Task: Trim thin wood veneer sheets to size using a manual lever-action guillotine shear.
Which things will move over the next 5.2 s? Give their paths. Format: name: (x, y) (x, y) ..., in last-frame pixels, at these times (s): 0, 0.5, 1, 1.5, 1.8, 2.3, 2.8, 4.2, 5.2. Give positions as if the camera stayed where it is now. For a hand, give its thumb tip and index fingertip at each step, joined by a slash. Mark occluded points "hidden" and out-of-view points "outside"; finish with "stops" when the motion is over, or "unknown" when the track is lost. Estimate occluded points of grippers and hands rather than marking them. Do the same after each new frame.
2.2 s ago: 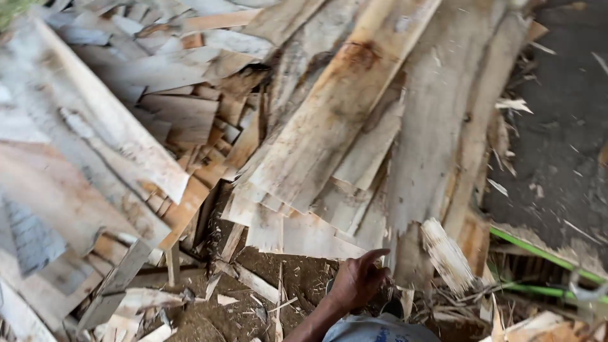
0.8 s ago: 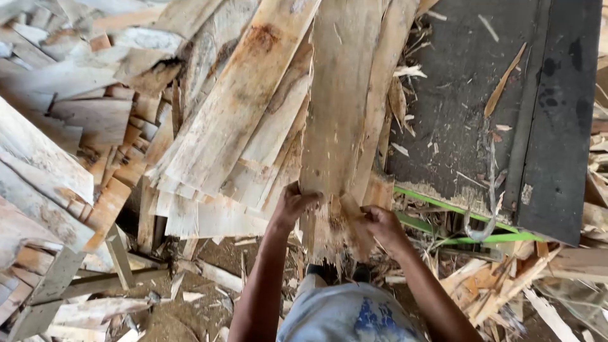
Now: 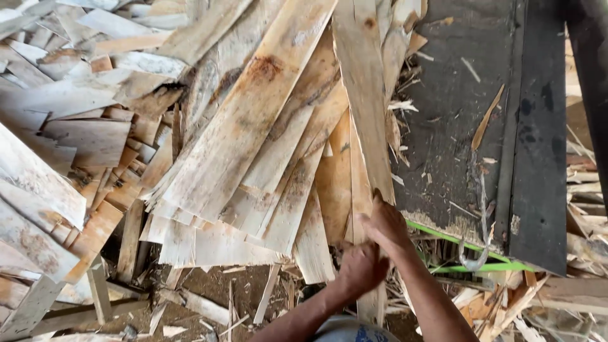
wide pale veneer sheet: (366, 123) (425, 138) (442, 171) (443, 172) (461, 174) (427, 185) (419, 163) (451, 174) (481, 156)
narrow tan veneer strip: (361, 176) (365, 138) (384, 157) (380, 167) (340, 138) (368, 149) (370, 142) (388, 136) (405, 134)
left hand: (387, 259)/(376, 252) (366, 239)/(347, 210) (378, 252)/(360, 219) (370, 227)/(363, 221) (319, 220)/(307, 213) (340, 224)/(333, 231) (326, 226)/(334, 222) (367, 183)/(365, 185) (353, 226)/(343, 213)
right hand: (362, 213)/(380, 191) (449, 213)/(450, 210) (451, 244)/(455, 249) (461, 241)/(485, 237) (497, 254)/(512, 244) (443, 265)/(459, 265) (434, 251)/(442, 258) (428, 258)/(425, 259) (466, 225)/(490, 229)

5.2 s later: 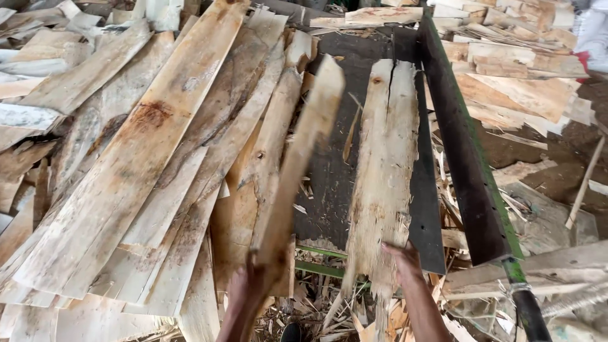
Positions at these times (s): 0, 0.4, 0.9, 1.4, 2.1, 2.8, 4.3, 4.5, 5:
wide pale veneer sheet: (385, 176) (401, 207) (420, 184) (413, 172) (405, 165) (400, 165) (399, 169) (406, 171) (408, 166)
narrow tan veneer strip: (290, 181) (307, 185) stops
green shear blade lever with black handle: (465, 166) (465, 166) (493, 153) (494, 145) (463, 154) (473, 153) (471, 159) (474, 156) (466, 157)
left hand: (271, 274)/(263, 259) (375, 295)/(376, 281) (406, 275)/(389, 251) (411, 267)/(387, 245) (411, 255)/(391, 237) (379, 264)/(365, 241) (378, 248)/(374, 240) (394, 257)/(381, 236) (399, 251)/(384, 228)
right hand: (381, 245)/(405, 242) (412, 277)/(414, 264) (528, 291)/(502, 276) (533, 302)/(529, 268) (510, 304)/(511, 285) (508, 304)/(508, 290) (511, 301)/(511, 289) (521, 301)/(518, 283) (523, 305)/(521, 285)

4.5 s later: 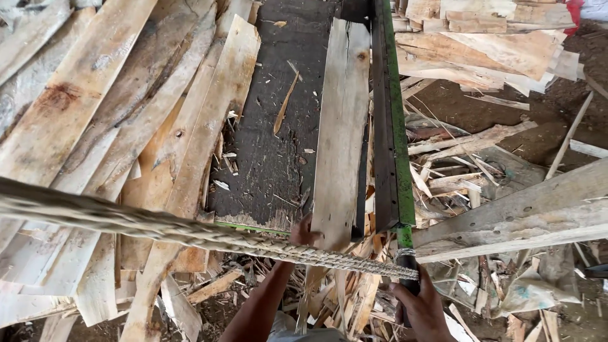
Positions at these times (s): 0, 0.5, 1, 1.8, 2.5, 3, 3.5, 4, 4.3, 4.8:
wide pale veneer sheet: (340, 147) (341, 142) (339, 144) (339, 150) (341, 153) (328, 155) (195, 125) (188, 166) (195, 177) (201, 164)
green shear blade lever with black handle: (391, 133) (386, 134) (376, 139) (377, 148) (389, 143) (389, 143) (389, 143) (378, 144) (379, 149) (379, 153)
left hand: (321, 233)/(313, 212) (326, 227)/(316, 204) (327, 225)/(319, 203) (336, 208)/(324, 203) (337, 188)/(333, 190) (328, 169)/(326, 165) (262, 171)/(256, 172) (277, 191)/(274, 196) (284, 185)/(283, 193) (289, 182)/(286, 190)
right hand: (390, 280)/(401, 263) (387, 284)/(401, 264) (376, 279)/(386, 272) (382, 287)/(388, 283) unknown

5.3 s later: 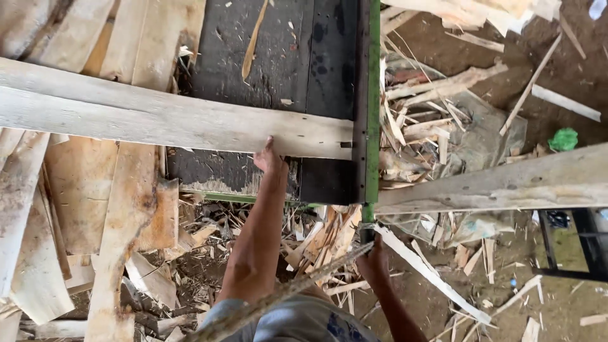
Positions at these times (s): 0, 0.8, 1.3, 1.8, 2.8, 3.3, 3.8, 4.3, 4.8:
wide pale veneer sheet: (157, 116) (156, 111) (159, 104) (148, 119) (204, 156) (172, 134) outside outside outside
green shear blade lever with black handle: (367, 105) (380, 94) (385, 90) (366, 96) (376, 28) stops
left hand: (270, 134)/(267, 140) (297, 150)/(278, 149) (281, 144)/(257, 142) (256, 132)/(252, 135) (223, 207)/(230, 203) (215, 209)/(215, 207) outside (31, 316)/(42, 306) outside
right hand: (360, 244)/(376, 228) (382, 255)/(393, 232) (385, 241)/(394, 230) (367, 247)/(374, 235) unknown

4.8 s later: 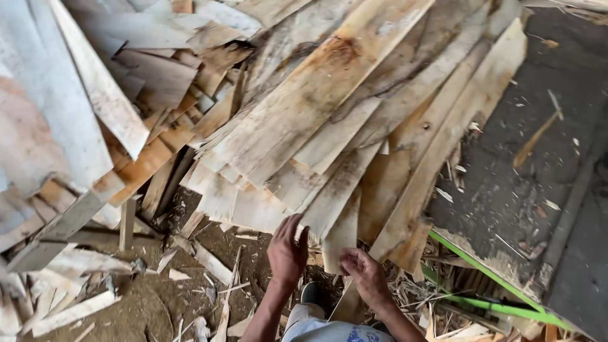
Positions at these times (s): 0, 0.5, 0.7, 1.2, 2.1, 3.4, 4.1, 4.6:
narrow tan veneer strip: (432, 161) (442, 169) (453, 168) (512, 226) outside (585, 251) (592, 238) (602, 243)
left hand: (302, 227)/(298, 216) (358, 249)/(356, 234) (369, 266)/(370, 251) (403, 294)/(405, 271) (514, 266)/(513, 246) (512, 290)/(508, 269) (517, 287)/(516, 263) (523, 304)/(513, 274)
right hand: (343, 263)/(341, 256) (357, 251)/(393, 238) (358, 253)/(393, 239) (438, 287)/(449, 272) (504, 329)/(533, 309) outside outside outside

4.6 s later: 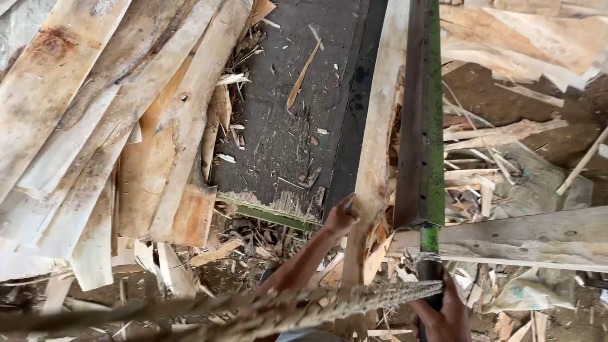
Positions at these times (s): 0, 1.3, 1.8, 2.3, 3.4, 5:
narrow tan veneer strip: (376, 143) (383, 143) (375, 143) (371, 142) (202, 156) (219, 169)
green shear blade lever with black handle: (421, 119) (412, 130) (419, 126) (440, 119) (431, 143) (437, 116)
left hand: (359, 220)/(351, 195) (364, 208)/(364, 183) (358, 196)/(356, 180) (368, 194)/(368, 188) (302, 173)/(295, 170) (300, 205)/(298, 201)
right hand: (411, 292)/(428, 263) (403, 290)/(409, 282) (401, 288)/(413, 277) (372, 328)/(375, 318) (451, 281)/(446, 257) (426, 310)/(426, 293)

